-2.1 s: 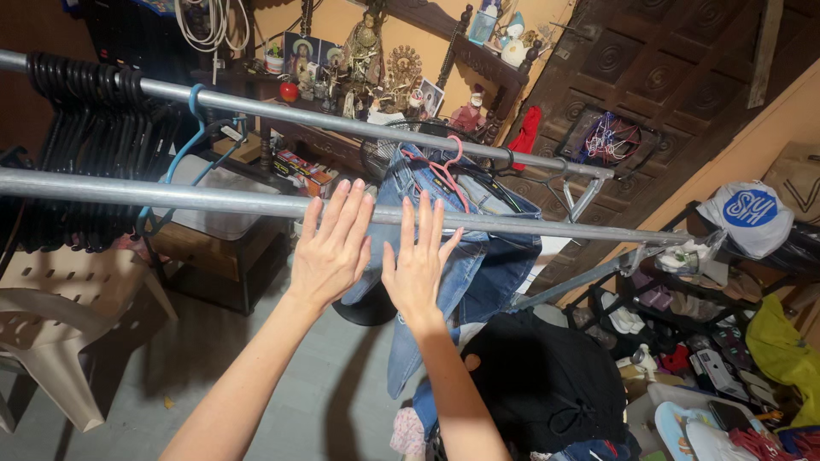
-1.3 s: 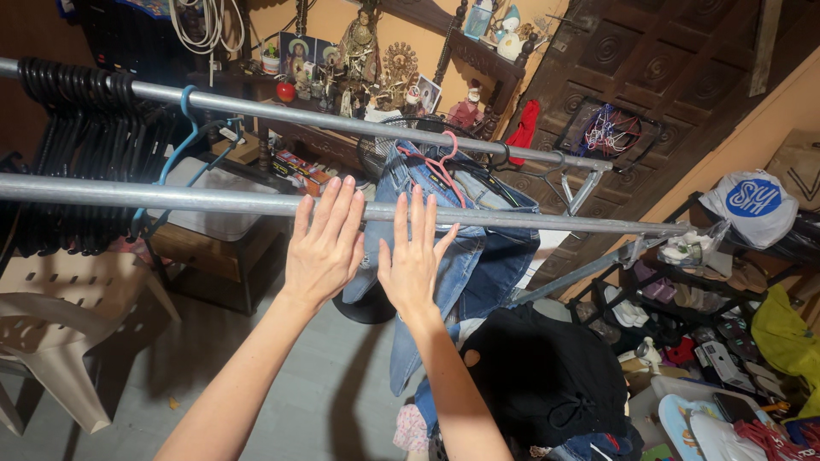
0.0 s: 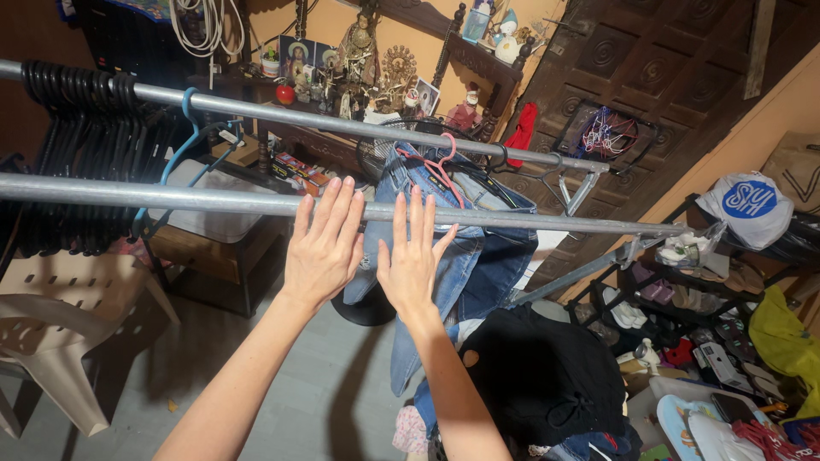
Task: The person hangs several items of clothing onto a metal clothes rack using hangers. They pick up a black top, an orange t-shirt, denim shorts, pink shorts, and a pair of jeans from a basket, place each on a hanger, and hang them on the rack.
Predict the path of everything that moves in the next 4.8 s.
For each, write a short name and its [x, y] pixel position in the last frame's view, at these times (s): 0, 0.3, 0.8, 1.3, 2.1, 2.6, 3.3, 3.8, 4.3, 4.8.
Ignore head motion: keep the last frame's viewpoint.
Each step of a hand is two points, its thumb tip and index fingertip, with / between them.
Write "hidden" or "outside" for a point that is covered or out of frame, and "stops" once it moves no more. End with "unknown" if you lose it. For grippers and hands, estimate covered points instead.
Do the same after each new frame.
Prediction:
black drawstring shorts with white trim: [543, 378] [543, 378] [543, 378] [543, 378] [543, 378] [543, 378] [535, 377] [537, 374] [559, 381] [493, 452]
left hand: [358, 236]/[357, 192] [361, 234]/[358, 191] [364, 233]/[364, 198] [374, 253]/[376, 219] [462, 363]/[471, 337] [516, 436]/[520, 423] [523, 451]/[527, 427] [530, 434]/[537, 420] [517, 368]/[521, 361] [522, 371]/[532, 331]
right hand: [379, 244]/[402, 196] [383, 247]/[401, 196] [388, 256]/[401, 198] [388, 274]/[400, 218] [457, 375]/[479, 341] [536, 438]/[556, 436] [540, 423]/[539, 433] [552, 416]/[555, 418] [620, 373]/[619, 372] [529, 383]/[545, 368]

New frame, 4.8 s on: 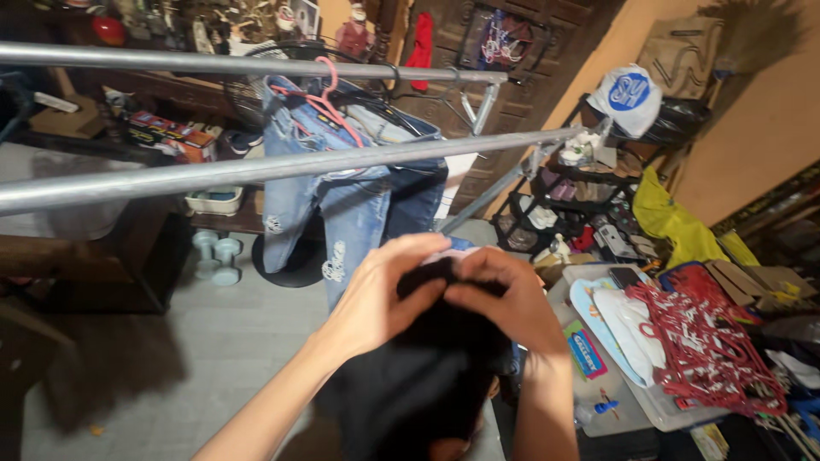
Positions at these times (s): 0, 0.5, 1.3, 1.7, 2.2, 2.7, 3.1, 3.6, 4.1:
black drawstring shorts with white trim: [416, 371] [327, 398] [204, 357] [220, 304] [221, 290] [212, 245] [225, 318] [247, 293] [285, 306]
left hand: [437, 288]/[441, 247] [281, 370]/[267, 351] [154, 327]/[102, 283] [80, 304]/[7, 289] [129, 297]/[61, 307] [28, 322]/outside [117, 332]/[75, 325] [135, 339]/[118, 291] outside
right hand: [451, 297]/[464, 279] [394, 328]/[408, 299] [332, 318]/[349, 279] [358, 230]/[368, 229] [364, 228]/[343, 205] [438, 202]/[402, 173] [391, 248]/[380, 224] [353, 259]/[351, 227] [335, 249]/[333, 211]

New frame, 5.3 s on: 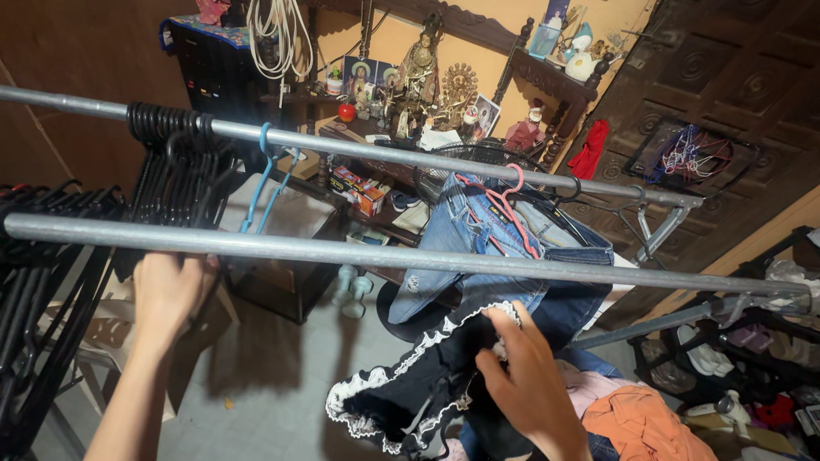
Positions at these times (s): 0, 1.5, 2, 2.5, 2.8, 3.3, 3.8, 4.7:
black drawstring shorts with white trim: [423, 391] [460, 441] [461, 434] [409, 413] [392, 392] [398, 390] [405, 400] [397, 392]
black plastic hanger: hidden [319, 346] [394, 241] [442, 277] [437, 306] [442, 330] [435, 340] [429, 317]
left hand: [199, 244]/[199, 246] [463, 366]/[455, 352] outside/[405, 396] [288, 400]/[238, 390] [254, 383]/[184, 387] [305, 353]/[271, 317] [318, 364]/[291, 331] [262, 332]/[272, 343]
right hand: [486, 350]/[490, 310] [472, 393]/[472, 332] [520, 351]/[521, 333] [539, 358]/[537, 342] [543, 368]/[544, 355] [540, 357]/[540, 343] [557, 376]/[543, 355] [575, 364]/[572, 347]

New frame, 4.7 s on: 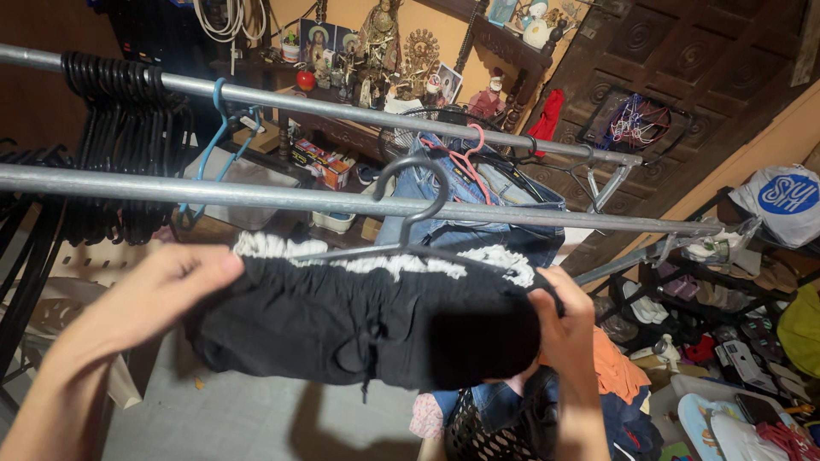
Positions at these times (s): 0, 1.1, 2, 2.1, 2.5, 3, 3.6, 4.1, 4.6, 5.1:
black drawstring shorts with white trim: [372, 320] [383, 346] [391, 286] [404, 254] [412, 204] [422, 198] [425, 198] [426, 206] [440, 214] [438, 212]
black plastic hanger: [400, 251] [415, 287] [429, 216] [429, 188] [430, 145] [447, 147] [439, 151] [432, 158] [446, 158] [449, 158]
pink plastic hanger: [464, 158] [464, 158] [464, 158] [464, 158] [464, 158] [464, 158] [464, 158] [474, 160] [493, 162] [491, 165]
light blue ripped jeans: [442, 205] [442, 205] [442, 205] [442, 205] [442, 205] [442, 205] [442, 205] [527, 141] [518, 178] [495, 189]
left hand: [235, 268]/[245, 282] [264, 312]/[276, 279] [340, 213]/[331, 195] [349, 186]/[342, 167] [366, 148]/[357, 128] [385, 148]/[369, 127] [452, 169]/[435, 161] [448, 171]/[433, 158] [462, 172]/[446, 162] [461, 172]/[447, 161]
right hand: [531, 287]/[529, 274] [517, 331]/[519, 302] [488, 281]/[489, 270] [492, 255]/[493, 245] [489, 201]/[494, 193] [481, 203]/[487, 195] [463, 214]/[471, 200] [494, 192]/[492, 185] [517, 196]/[516, 185] [545, 186]/[552, 181]

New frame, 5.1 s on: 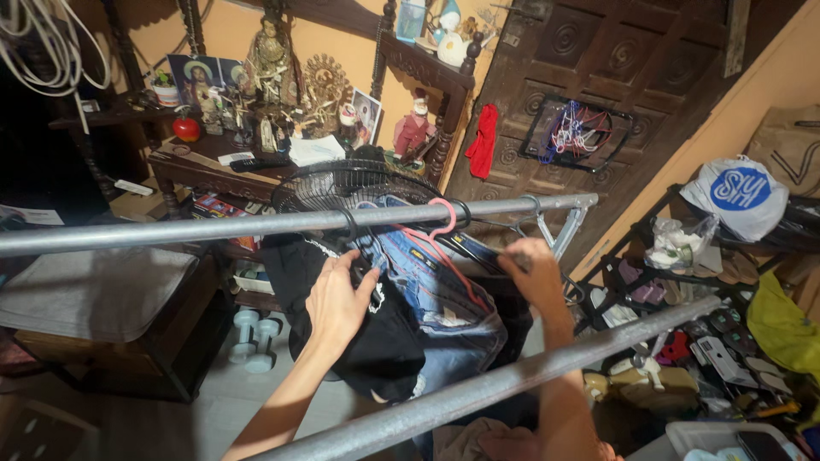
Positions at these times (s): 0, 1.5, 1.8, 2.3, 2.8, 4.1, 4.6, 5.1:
black drawstring shorts with white trim: [359, 320] [342, 309] [342, 311] [322, 336] stops
black plastic hanger: [356, 251] [377, 255] [354, 257] hidden hidden [340, 268] stops
orange printed t-shirt: [605, 452] [605, 452] [605, 452] [605, 452] [605, 452] outside outside outside
left hand: [376, 271]/[355, 253] [404, 276]/[387, 277] [377, 296]/[350, 275] outside outside outside outside outside
right hand: [499, 258]/[508, 248] [473, 276]/[476, 263] [426, 313]/[438, 289] outside/[281, 445] outside outside outside outside

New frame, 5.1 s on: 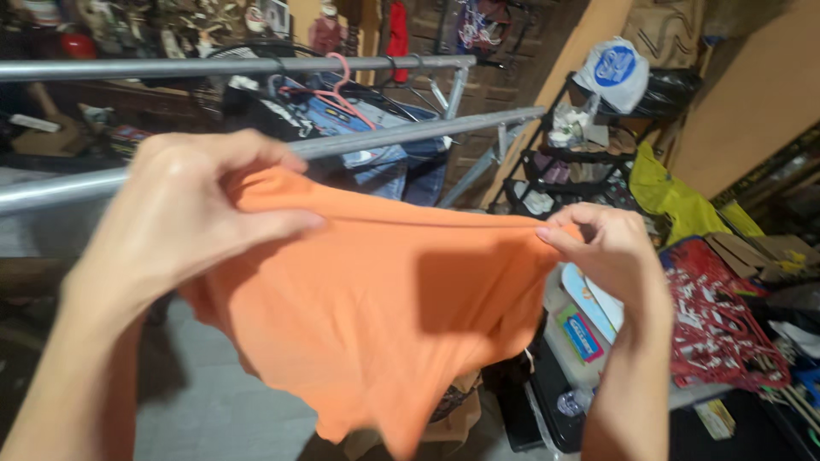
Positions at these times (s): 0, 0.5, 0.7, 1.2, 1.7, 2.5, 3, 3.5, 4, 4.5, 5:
orange printed t-shirt: [378, 301] [353, 285] [348, 276] [249, 365] [235, 343] [223, 350] [167, 321] [228, 355] [216, 301] [248, 245] [245, 242]
left hand: [307, 216]/[285, 168] [277, 300]/[239, 217] [288, 298]/[279, 242] [229, 279]/[240, 260] [152, 343]/[147, 333] [64, 308]/[51, 300] outside [147, 396]/[152, 381] [47, 319]/[45, 288] outside outside
right hand: [544, 234]/[550, 233] [405, 174]/[388, 171] [404, 178]/[397, 167] [307, 291]/[318, 243] [282, 290]/[259, 276] [317, 252]/[284, 255] [299, 217]/[275, 219] [321, 277]/[304, 268] [311, 194]/[303, 180] [290, 153]/[270, 137] [287, 153]/[259, 126]

